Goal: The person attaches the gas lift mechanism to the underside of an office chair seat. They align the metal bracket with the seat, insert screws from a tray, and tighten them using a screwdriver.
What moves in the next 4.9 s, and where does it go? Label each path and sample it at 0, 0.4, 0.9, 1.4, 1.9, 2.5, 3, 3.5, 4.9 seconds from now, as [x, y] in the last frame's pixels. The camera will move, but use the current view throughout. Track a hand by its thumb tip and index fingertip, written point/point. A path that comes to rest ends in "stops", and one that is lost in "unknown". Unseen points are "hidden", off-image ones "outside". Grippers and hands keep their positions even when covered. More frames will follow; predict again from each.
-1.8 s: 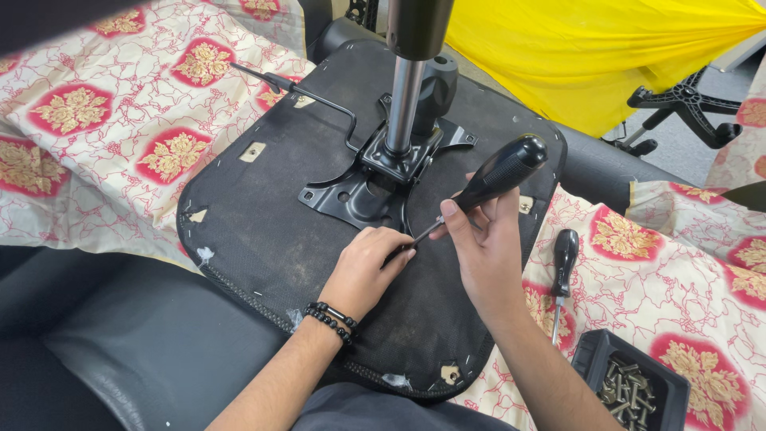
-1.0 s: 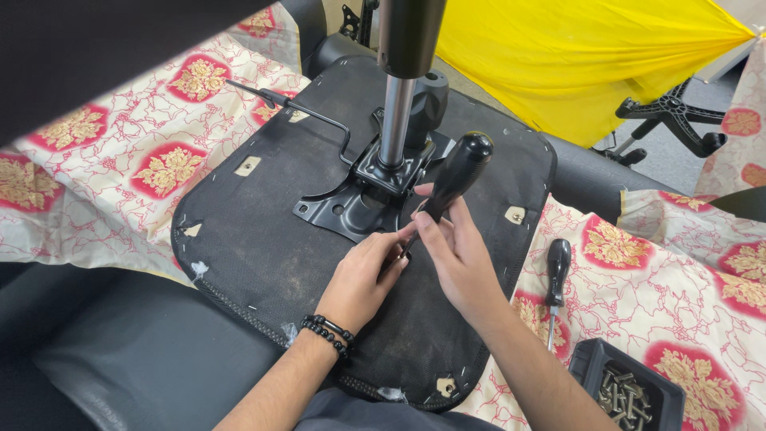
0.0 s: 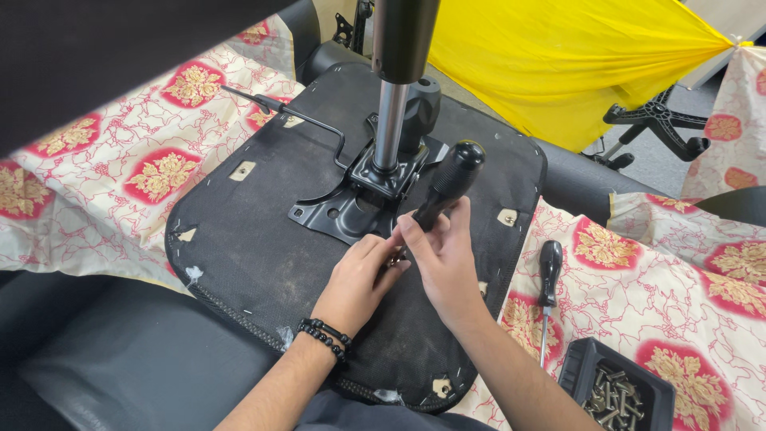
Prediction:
black-handled Phillips screwdriver: [437, 201] [413, 199] [410, 197] [422, 205] [424, 201] [418, 207] [428, 212] [424, 209] [423, 206]
right hand: [409, 220]/[424, 200] [408, 223]/[414, 201] [409, 222]/[409, 200] [400, 225]/[417, 204] [408, 223]/[411, 203] [431, 226]/[410, 204] [434, 229]/[416, 211] [418, 232]/[407, 207] [417, 229]/[423, 205]

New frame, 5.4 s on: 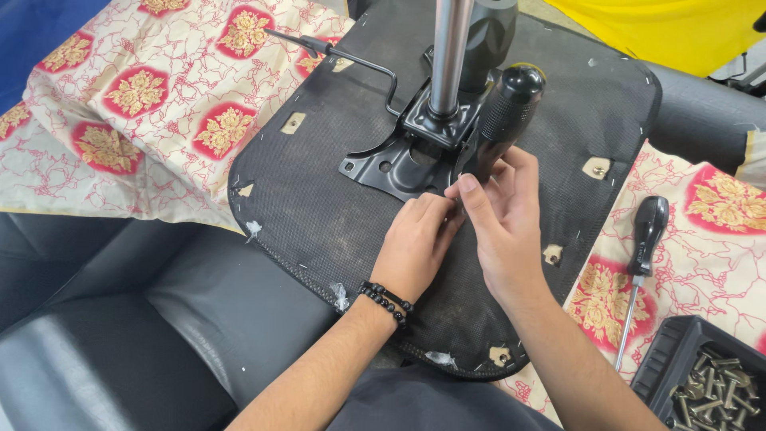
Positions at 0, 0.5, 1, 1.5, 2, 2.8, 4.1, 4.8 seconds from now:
black-handled Phillips screwdriver: [491, 146] [495, 149] [491, 151] [473, 161] [485, 164] [500, 158] [494, 158] [463, 161]
right hand: [474, 182]/[484, 150] [497, 176]/[481, 149] [482, 182]/[480, 154] [459, 192]/[480, 159] [463, 187]/[471, 162] [470, 175]/[470, 150] [468, 178]/[469, 159] [459, 189]/[470, 167]

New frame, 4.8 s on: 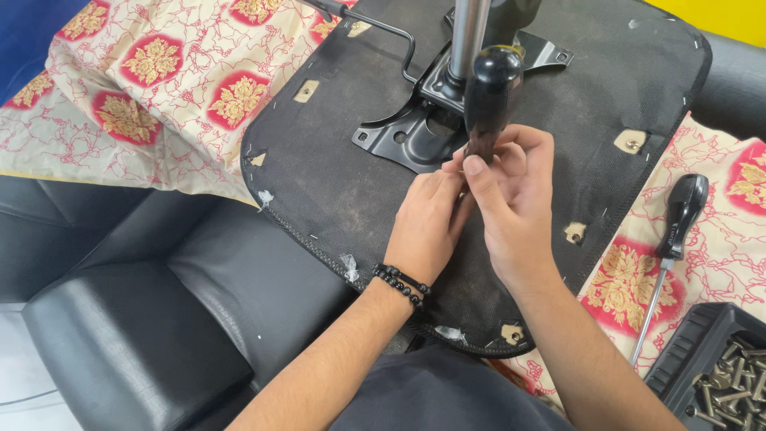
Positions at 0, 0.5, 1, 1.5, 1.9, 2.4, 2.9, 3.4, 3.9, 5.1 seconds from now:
black-handled Phillips screwdriver: [483, 129] [468, 128] [489, 126] [516, 130] [526, 137] [526, 134] [523, 132] [716, 182] [653, 240] [667, 230]
left hand: [471, 199]/[466, 174] [469, 193]/[467, 165] [471, 196]/[469, 176] [471, 202]/[474, 177] [470, 202]/[475, 172] [470, 204]/[478, 172] [474, 203]/[472, 179] [475, 200]/[477, 187] [470, 201]/[474, 186] [486, 186]/[490, 163]
right hand: [478, 161]/[491, 137] [483, 164]/[488, 129] [487, 159]/[485, 135] [488, 163]/[495, 144] [501, 165]/[494, 143] [502, 169]/[499, 132] [492, 164]/[500, 143] [684, 191]/[679, 189] [636, 242]/[651, 237] outside

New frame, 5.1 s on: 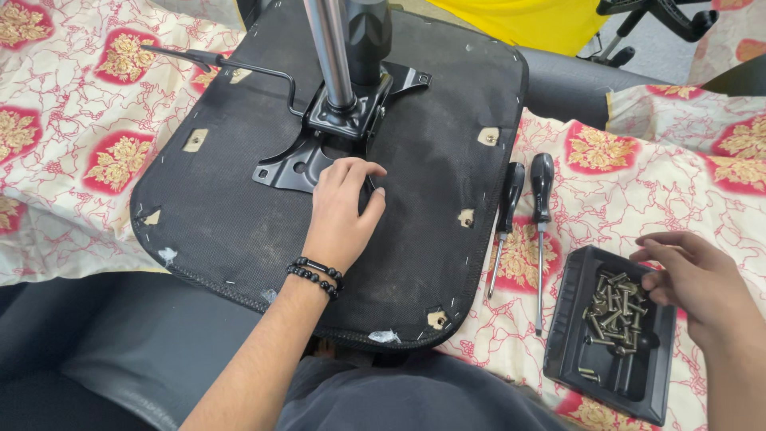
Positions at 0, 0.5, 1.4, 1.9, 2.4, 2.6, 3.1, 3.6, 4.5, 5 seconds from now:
black chair seat with gas lift mechanism: [335, 174] [335, 174] [335, 174] [335, 174] [335, 174] [335, 174] [335, 174] [341, 169] [350, 165] [335, 159]
brass-coloured screw: hidden hidden [600, 306] [629, 261] [518, 202] [471, 200] hidden hidden hidden hidden
left hand: [380, 192]/[379, 173] [305, 186]/[304, 170] [565, 264]/[569, 254] [589, 255]/[580, 231] [517, 207]/[515, 196] [469, 202]/[466, 193] [283, 191]/[282, 177] [197, 225]/[148, 252] [175, 225]/[171, 238] [157, 208]/[159, 216]
right hand: [652, 246]/[645, 241] [619, 306]/[617, 307] [595, 312]/[609, 308] [649, 265]/[638, 264] [535, 205]/[527, 199] [481, 196]/[475, 193] [451, 166]/[440, 159] [497, 91]/[494, 90] [551, 58]/[548, 58] [555, 69]/[554, 67]

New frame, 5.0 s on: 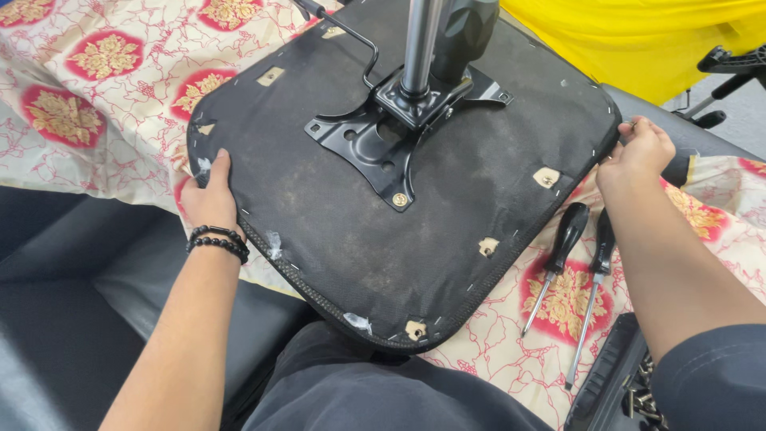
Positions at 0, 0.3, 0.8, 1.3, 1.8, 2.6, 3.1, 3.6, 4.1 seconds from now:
black chair seat with gas lift mechanism: [396, 152] [388, 150] [386, 152] [362, 150] [367, 169] [383, 168] [395, 171] [360, 150] [356, 125]
left hand: [222, 155]/[220, 163] [216, 138]/[212, 144] [215, 121]/[203, 143] [214, 144]/[193, 157] [240, 183]/[223, 165] [265, 120]/[249, 100] [265, 124]/[251, 111] [241, 128]/[229, 125] [253, 135]/[241, 132]
right hand: [644, 117]/[643, 115] [649, 129]/[646, 126] [643, 154]/[643, 150] [547, 149]/[546, 145] [468, 184]/[474, 180] [420, 178]/[422, 171] [395, 167]/[394, 164] [384, 150]/[387, 146] [375, 135]/[385, 132]

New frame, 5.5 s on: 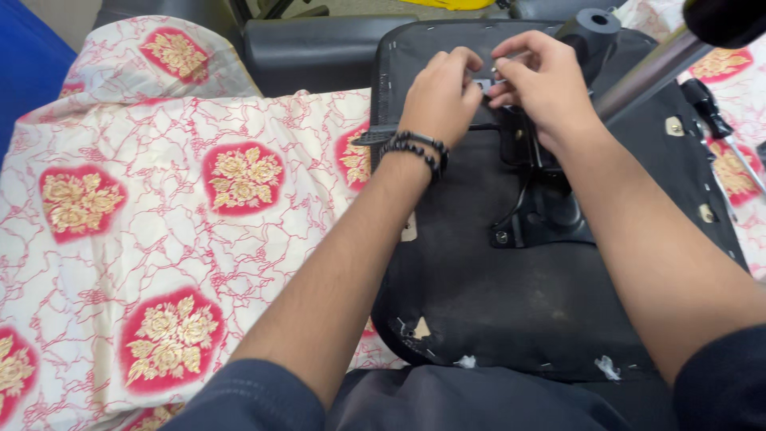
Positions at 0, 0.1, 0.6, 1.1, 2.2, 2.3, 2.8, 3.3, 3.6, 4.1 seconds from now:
brass-coloured screw: [494, 72] [491, 75] hidden hidden [473, 77] stops
left hand: [472, 80]/[476, 65] [470, 76]/[473, 58] [477, 76]/[473, 72] [474, 71]/[468, 73] [469, 71]/[451, 70] [469, 72]/[452, 73] [467, 77]/[458, 69] stops
right hand: [499, 63]/[496, 54] [497, 64]/[496, 55] [479, 70]/[478, 68] [482, 70]/[484, 72] [477, 75]/[486, 62] [476, 74]/[483, 62] [475, 85]/[480, 68] [473, 85]/[483, 70] [471, 72]/[485, 60] [481, 82]/[488, 71]

